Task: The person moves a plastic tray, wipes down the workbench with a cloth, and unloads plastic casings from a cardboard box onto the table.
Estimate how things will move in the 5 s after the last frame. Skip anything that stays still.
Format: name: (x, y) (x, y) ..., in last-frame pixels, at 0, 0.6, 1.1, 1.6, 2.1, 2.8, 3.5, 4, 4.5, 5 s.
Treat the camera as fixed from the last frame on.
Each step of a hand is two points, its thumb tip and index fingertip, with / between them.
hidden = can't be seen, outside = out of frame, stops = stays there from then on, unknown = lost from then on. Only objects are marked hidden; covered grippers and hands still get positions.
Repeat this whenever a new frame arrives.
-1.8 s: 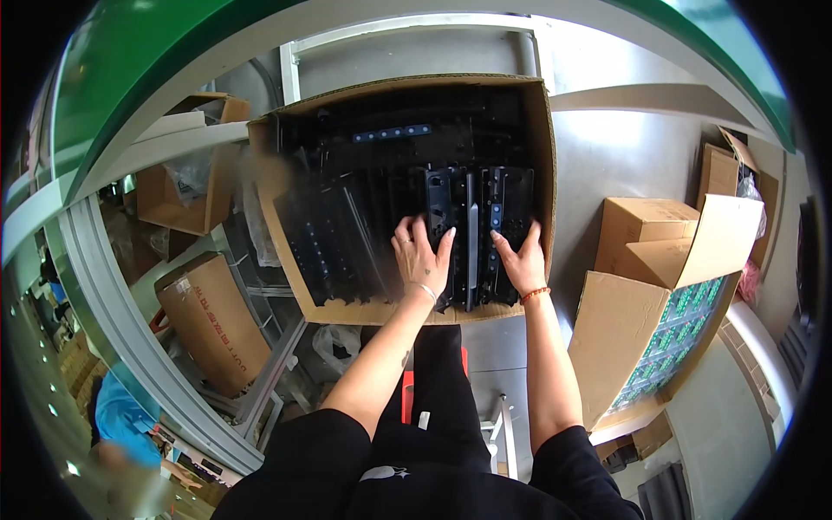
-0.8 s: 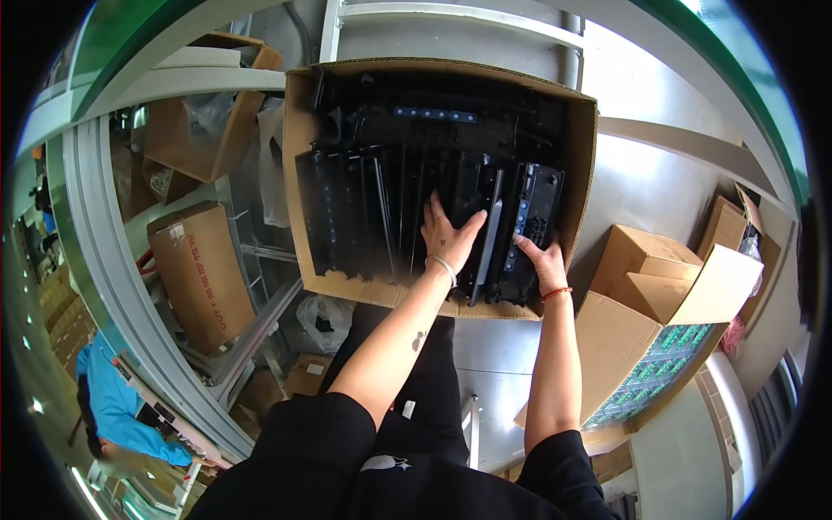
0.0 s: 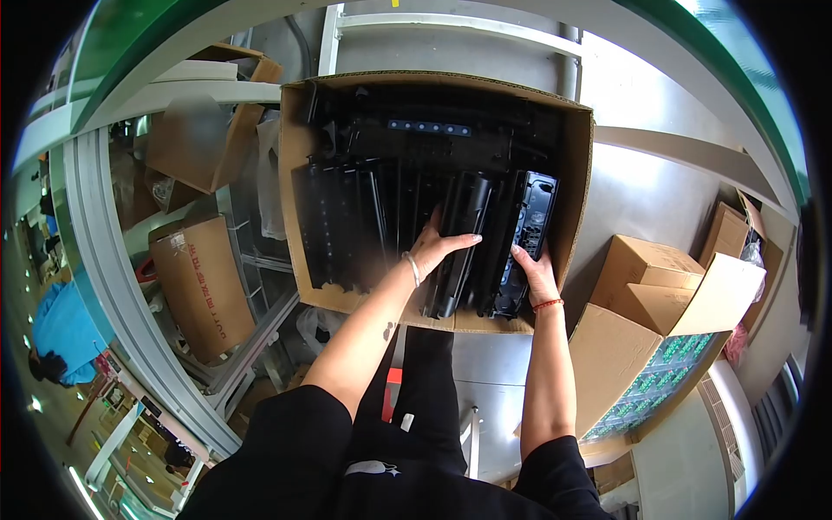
bunch of black plastic casings: (491, 243) (490, 254) (469, 346) hidden hidden hidden hidden hidden hidden hidden
bunch of black plastic casings: (348, 224) (348, 224) (348, 224) (348, 224) (348, 224) (348, 224) (348, 224) (370, 231) (359, 230) (360, 229)
left hand: (476, 240)/(454, 202) (457, 239)/(468, 241) (330, 405)/(381, 390) unknown
right hand: (513, 247)/(524, 229) (519, 260)/(520, 243) (525, 428)/(541, 351) unknown

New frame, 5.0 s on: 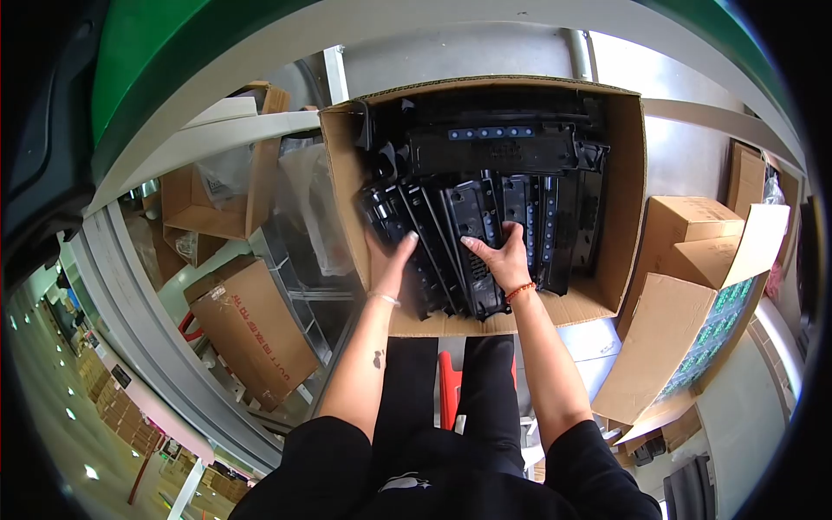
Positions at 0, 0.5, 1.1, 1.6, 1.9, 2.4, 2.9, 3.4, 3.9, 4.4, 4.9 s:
bunch of black plastic casings: (435, 250) (440, 251) (440, 251) (438, 250) (441, 251) (435, 249) (437, 256) (439, 307) hidden hidden hidden
left hand: (404, 233)/(382, 218) (431, 259)/(397, 228) (420, 256)/(393, 230) (403, 242)/(405, 234) (414, 246)/(399, 225) (404, 246)/(391, 229) (422, 260)/(395, 232) (404, 321)/(381, 276) unknown
right hand: (467, 243)/(502, 226) (459, 257)/(494, 214) (463, 256)/(479, 216) (459, 256)/(489, 214) (466, 249)/(486, 217) (464, 247)/(476, 213) (463, 255)/(489, 221) (465, 330)/(483, 257) unknown

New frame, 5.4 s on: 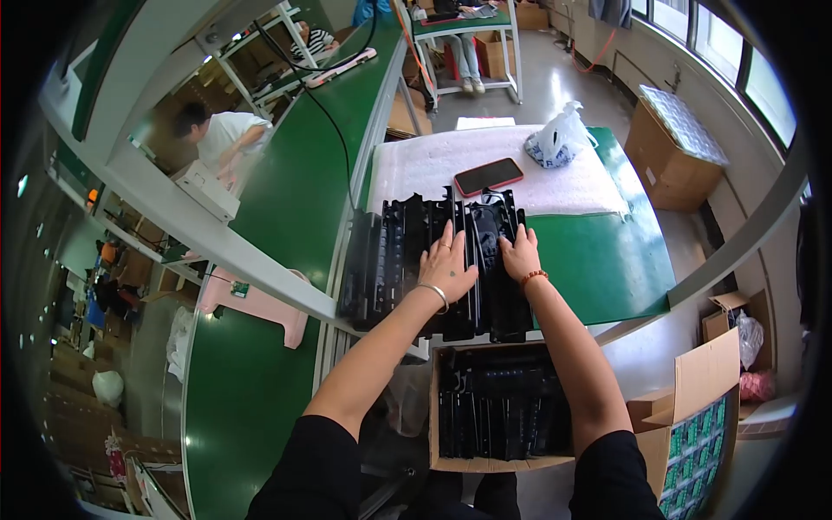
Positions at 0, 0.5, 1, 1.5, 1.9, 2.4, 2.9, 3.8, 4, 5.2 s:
bunch of black plastic casings: (478, 266) (499, 266) (488, 260) (477, 267) (482, 281) stops
bunch of black plastic casings: hidden hidden hidden hidden (545, 361) (519, 376) (519, 371) (536, 355) (532, 351) (531, 373)
left hand: (475, 269)/(460, 232) (532, 368)/(535, 348) (514, 341)/(522, 320) (519, 330)/(533, 300) (526, 376)/(530, 366) (507, 383)/(504, 366) (512, 379)/(520, 355) (524, 359)/(524, 342) (523, 360)/(528, 342) (520, 355)/(522, 335)
right hand: (500, 238)/(518, 225) (546, 230)/(546, 232) (526, 212)/(526, 216) (508, 225)/(511, 211) (589, 340)/(584, 332) (524, 393)/(524, 393) (523, 385)/(523, 385) (514, 367)/(513, 371) (509, 378)/(513, 376) (540, 372)/(535, 376)

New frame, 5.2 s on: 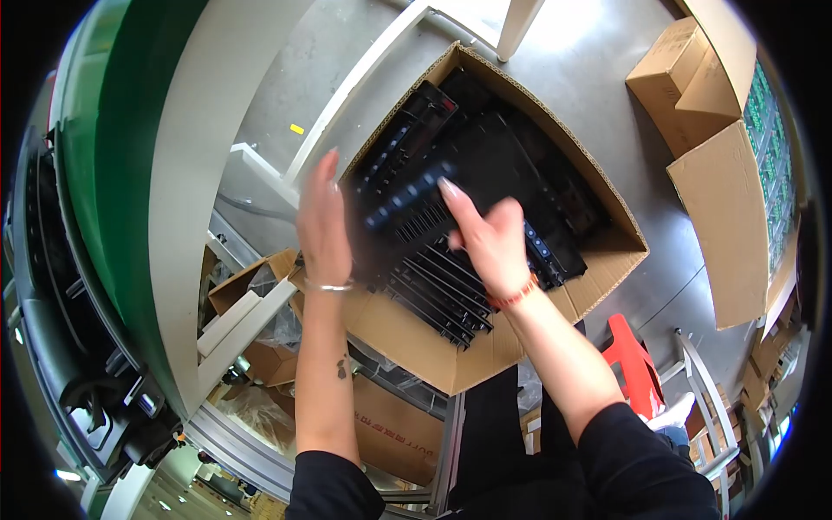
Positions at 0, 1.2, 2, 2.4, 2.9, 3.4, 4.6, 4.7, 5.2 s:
bunch of black plastic casings: (429, 201) (395, 140) (614, 268) hidden (54, 145) (51, 157) stops
left hand: (368, 195)/(333, 156) (390, 191)/(354, 127) (618, 489)/(455, 443) unknown
right hand: (439, 193)/(442, 201) (413, 167)/(416, 154) (635, 259)/(566, 246) unknown

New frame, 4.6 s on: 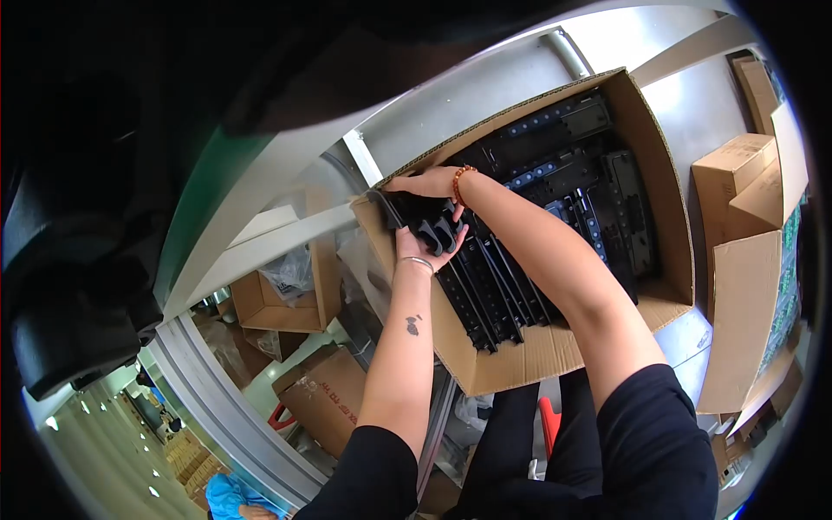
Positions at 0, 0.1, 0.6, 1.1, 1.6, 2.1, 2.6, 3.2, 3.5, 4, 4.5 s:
bunch of black plastic casings: (421, 221) (424, 221) (422, 214) (419, 238) (571, 251) (562, 233) (793, 325) hidden hidden hidden hidden
left hand: (409, 213)/(441, 208) (411, 211)/(442, 206) (407, 205)/(436, 202) (406, 234)/(433, 225) (585, 288)/(529, 251) (561, 264)/(523, 224) (737, 417)/(705, 299) unknown
right hand: (389, 192)/(411, 198) (408, 200)/(421, 197) (426, 205)/(419, 184) (435, 212)/(422, 207) (591, 288)/(595, 247) (570, 216)/(573, 194) (785, 381)/(784, 292) unknown

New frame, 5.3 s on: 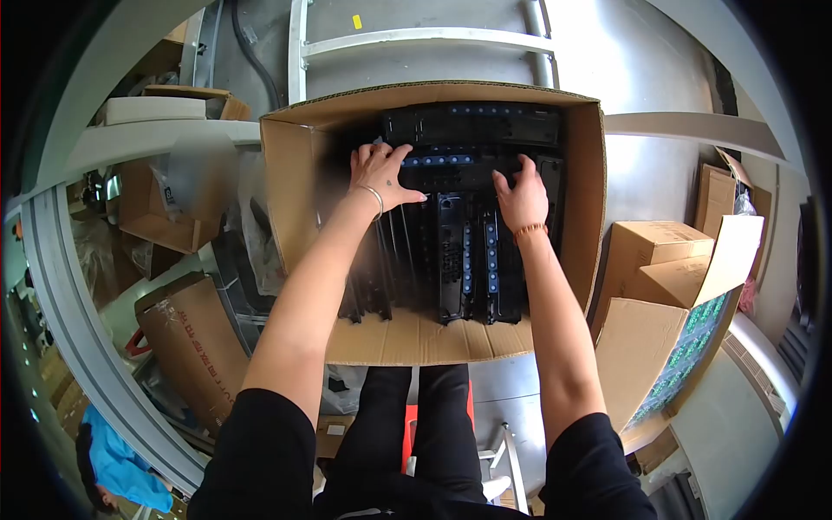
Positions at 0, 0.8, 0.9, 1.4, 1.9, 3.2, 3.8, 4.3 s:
bunch of black plastic casings: (471, 256) (474, 248) (476, 249) (480, 254) (510, 255) (460, 255) (472, 263) (712, 513)
left hand: (411, 190)/(401, 146) (456, 255)/(434, 255) (456, 256)/(434, 255) (453, 261)/(435, 261) (443, 253)/(422, 248) (468, 279)/(449, 245) (484, 285)/(453, 241) unknown
right hand: (496, 174)/(521, 161) (536, 226)/(567, 220) (532, 224)/(566, 219) (533, 237)/(557, 224) (542, 273)/(560, 250) (480, 269)/(492, 235) (493, 271)/(486, 253) unknown

